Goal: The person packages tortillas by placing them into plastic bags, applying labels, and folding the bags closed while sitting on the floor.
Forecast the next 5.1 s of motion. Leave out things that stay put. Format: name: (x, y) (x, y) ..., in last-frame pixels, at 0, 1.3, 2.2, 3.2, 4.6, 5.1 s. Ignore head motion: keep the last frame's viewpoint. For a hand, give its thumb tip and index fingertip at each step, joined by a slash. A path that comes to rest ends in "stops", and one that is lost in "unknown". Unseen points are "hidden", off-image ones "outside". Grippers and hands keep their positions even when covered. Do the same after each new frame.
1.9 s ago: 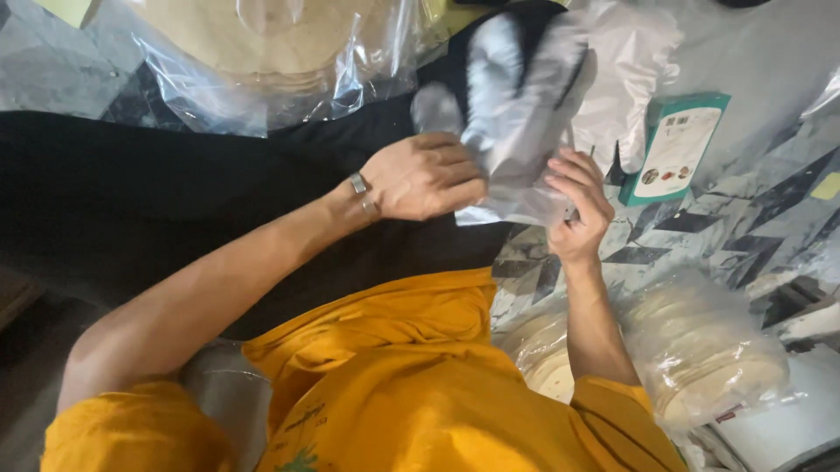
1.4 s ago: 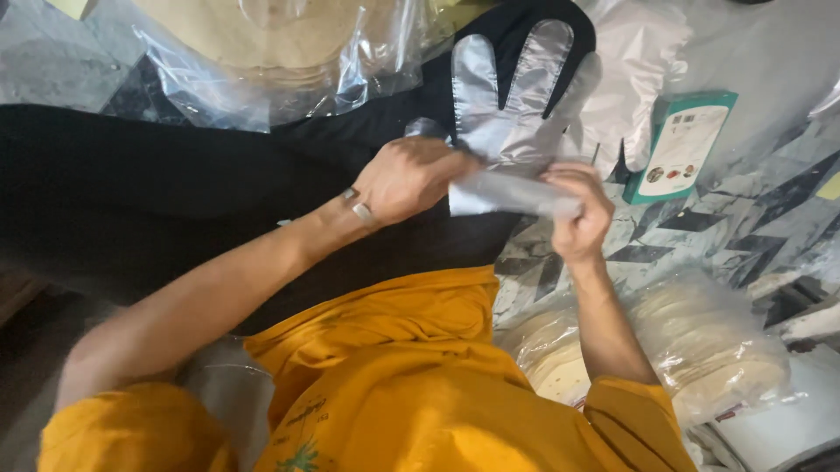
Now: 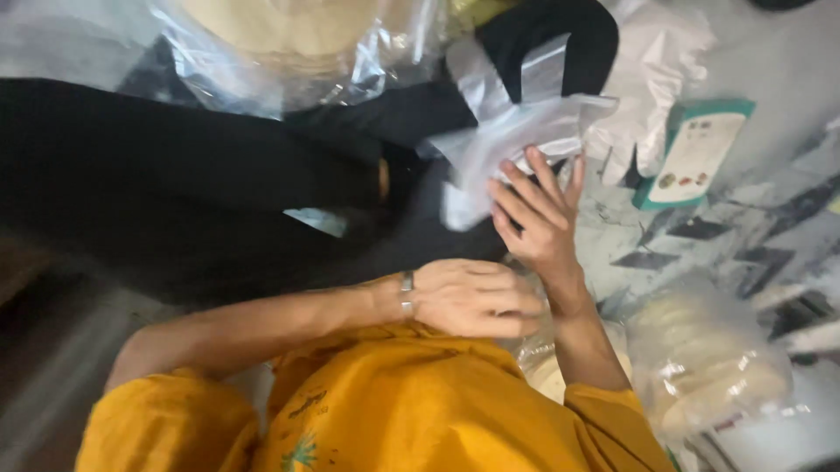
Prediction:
clear disposable plastic glove: (512, 138) (551, 169) (564, 203) (375, 167) (529, 184) (529, 184)
large clear bag holding a tortilla stack: (299, 33) (299, 33) (299, 33) (367, 11) (348, 19) (348, 19)
left hand: (511, 324)/(537, 313) (497, 200)/(534, 176) (513, 226)/(528, 208) (351, 97)/(351, 87) (431, 201)/(439, 178) (443, 173)/(445, 158)
right hand: (499, 209)/(503, 179) (543, 195)/(543, 187) (563, 219)/(580, 201) (411, 150)/(402, 146) (738, 29)/(741, 38) (479, 185)/(483, 163)

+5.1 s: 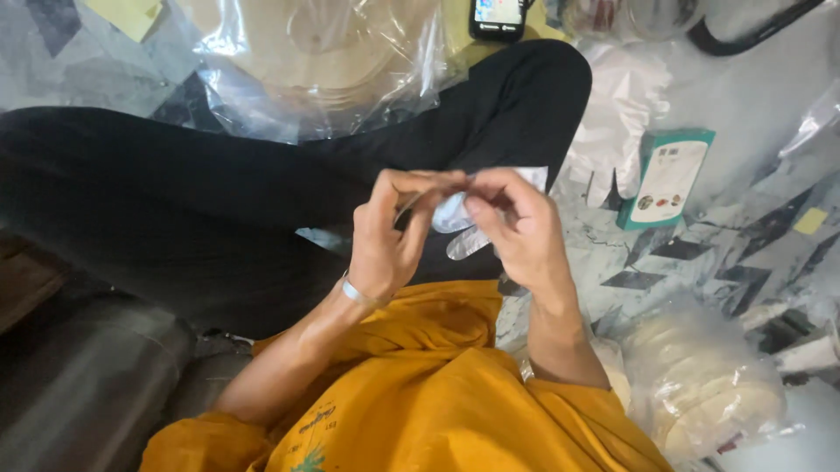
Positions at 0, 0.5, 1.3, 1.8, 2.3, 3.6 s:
red and white tortilla label: (427, 197) (396, 178) (391, 175) (394, 174) (386, 173) (13, 201)
left hand: (436, 192)/(437, 179) (422, 209)/(420, 193) (418, 211)/(409, 198) (421, 213)/(409, 201) (418, 211)/(405, 200) outside/(47, 274)
right hand: (473, 202)/(476, 181) (440, 202)/(439, 202) (434, 212)/(430, 209) (434, 214)/(432, 210) (426, 208)/(423, 207) (169, 53)/(172, 33)

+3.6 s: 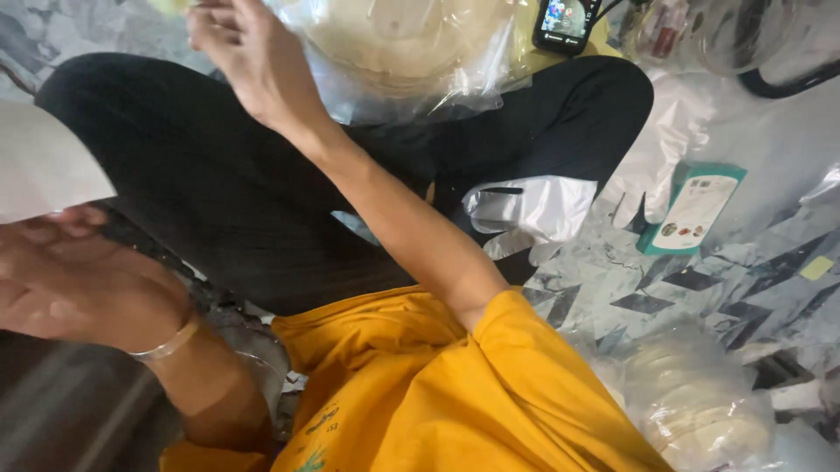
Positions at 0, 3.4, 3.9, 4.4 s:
right hand: (206, 24)/(209, 5) outside outside outside

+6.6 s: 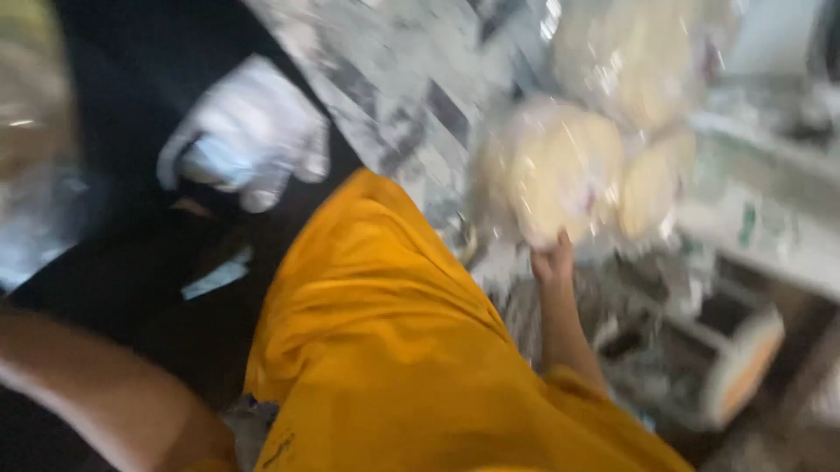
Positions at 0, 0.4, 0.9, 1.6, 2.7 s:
clear disposable plastic glove: (247, 136) (247, 136) (274, 213) (217, 220) hidden
red and white tortilla label: (584, 197) (581, 287) hidden hidden hidden
small clear bag of tortillas: (564, 173) (478, 285) stops
large clear bag holding a tortilla stack: (33, 157) (33, 157) (33, 157) (33, 157) outside
left hand: (6, 128)/outside outside (244, 227)/(211, 183) (103, 213)/(88, 203) (15, 273)/outside
right hand: (565, 227)/(550, 214) (516, 270)/(506, 274) (341, 177)/(339, 136) (289, 214)/(289, 204) outside

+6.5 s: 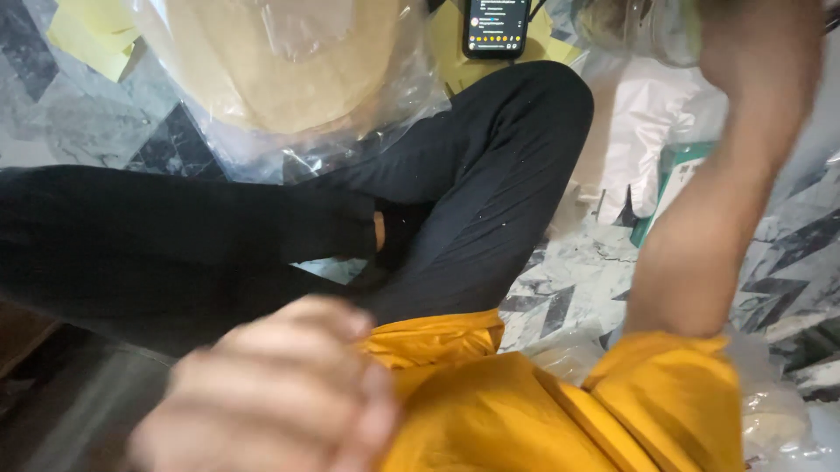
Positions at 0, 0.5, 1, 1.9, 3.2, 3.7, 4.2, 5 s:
red and white tortilla label: hidden (347, 209) (327, 219) (309, 176) (323, 187) (322, 187) (319, 184) (293, 175)
left hand: (349, 443)/(331, 452) (350, 206)/(358, 164) (344, 209)/(344, 195) (327, 188)/(336, 175) (344, 196)/(354, 181) (344, 196)/(353, 181) (342, 197)/(349, 182) (324, 184)/(324, 171)
right hand: (715, 4)/(730, 1) (384, 266)/(376, 217) (360, 201)/(365, 195) outside (555, 19)/(561, 10) unknown

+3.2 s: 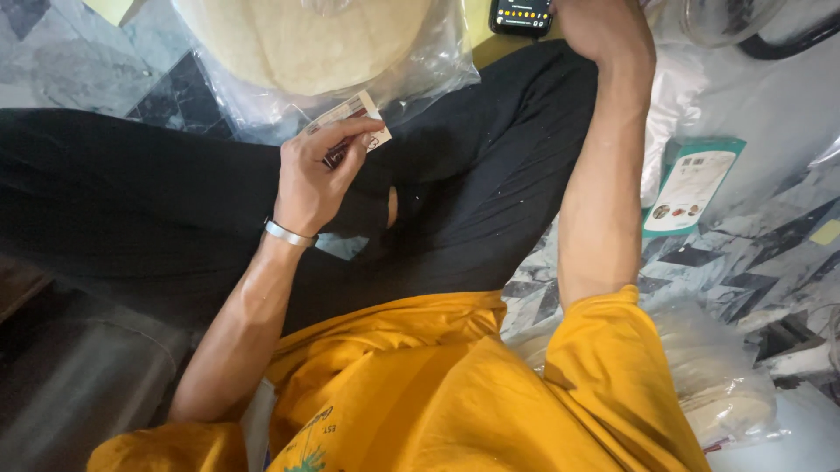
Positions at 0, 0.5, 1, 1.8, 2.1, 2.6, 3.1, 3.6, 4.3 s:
red and white tortilla label: (345, 127) (344, 127) (342, 123) (319, 113) (322, 95) (313, 105) (315, 103) (320, 106) (321, 111)
left hand: (364, 138)/(374, 124) (365, 137)/(373, 123) (362, 138)/(370, 124) (345, 126)/(346, 114) (340, 127)/(343, 110) (346, 125)/(344, 114) (352, 129)/(348, 115) (359, 132)/(353, 118) (356, 136)/(351, 120)

